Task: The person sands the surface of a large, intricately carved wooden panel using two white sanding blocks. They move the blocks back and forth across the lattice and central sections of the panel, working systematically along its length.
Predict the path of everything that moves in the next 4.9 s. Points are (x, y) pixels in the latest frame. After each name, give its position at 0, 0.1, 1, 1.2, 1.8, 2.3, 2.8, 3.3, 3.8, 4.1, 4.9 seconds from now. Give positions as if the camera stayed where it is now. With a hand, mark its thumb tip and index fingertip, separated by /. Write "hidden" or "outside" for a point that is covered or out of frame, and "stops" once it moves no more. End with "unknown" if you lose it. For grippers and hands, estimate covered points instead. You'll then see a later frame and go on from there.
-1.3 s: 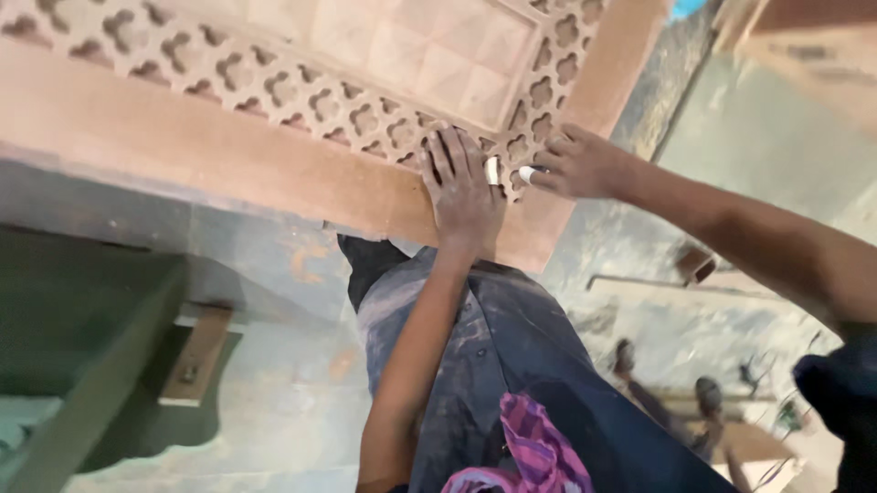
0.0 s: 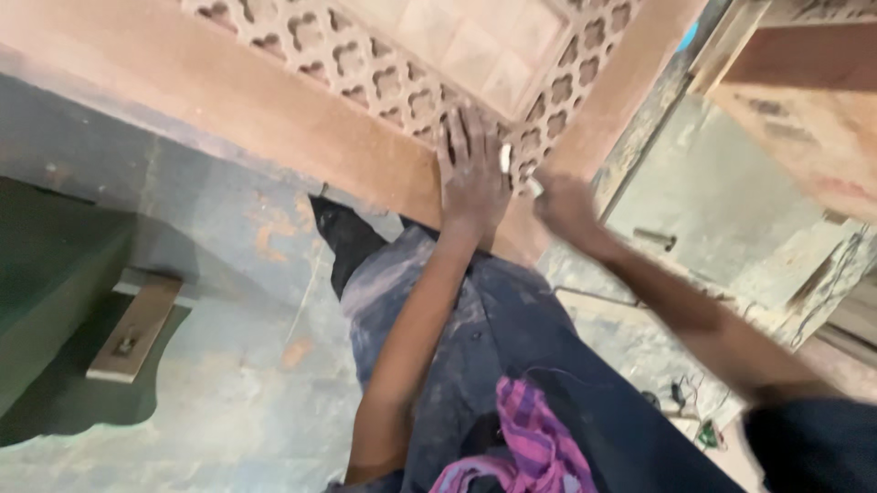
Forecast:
small folded gray sandpaper piece: (536, 186) (533, 181) (503, 179) (522, 169) (498, 159) (457, 131) (470, 111) (443, 130) (440, 130) (440, 139) (408, 112)
left hand: (504, 156)/(482, 114) (506, 156)/(482, 117) (436, 158)/(428, 117) (440, 160)/(438, 119) (451, 163)/(450, 140) (403, 204)/(398, 164) (396, 182)/(391, 148) (401, 161)/(391, 125) (403, 160)/(390, 127) (403, 164)/(392, 126) (403, 168)/(390, 127)
right hand: (538, 192)/(530, 179) (531, 193)/(528, 182) (509, 188)/(496, 185) (525, 177)/(518, 171) (501, 169)/(497, 160) (462, 145)/(457, 128) (467, 124)/(463, 114) (467, 150)/(451, 134) (456, 143)/(446, 125) (458, 134)/(449, 126) (423, 132)/(410, 113)

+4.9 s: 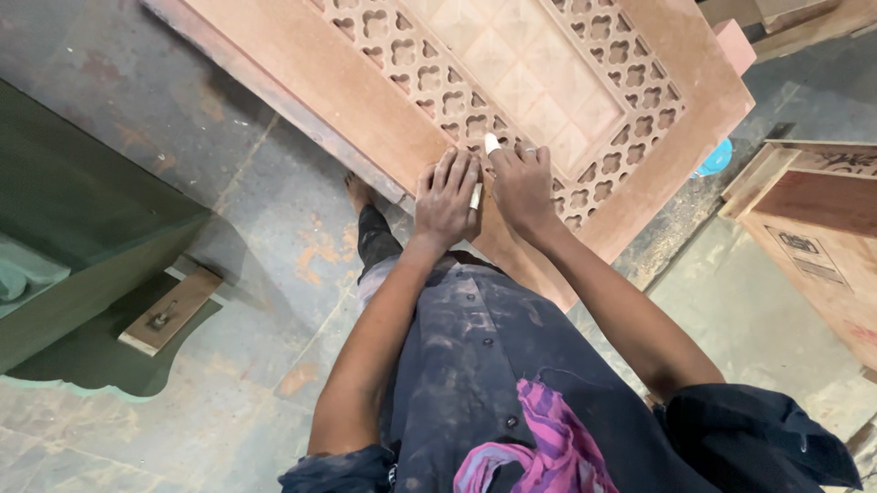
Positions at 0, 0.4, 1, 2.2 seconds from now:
small folded gray sandpaper piece: (492, 149) (495, 150) (499, 152) (475, 126)
right hand: (499, 167)/(494, 150) (497, 162)/(495, 144) (513, 158)/(504, 143) (478, 114)/(474, 103)

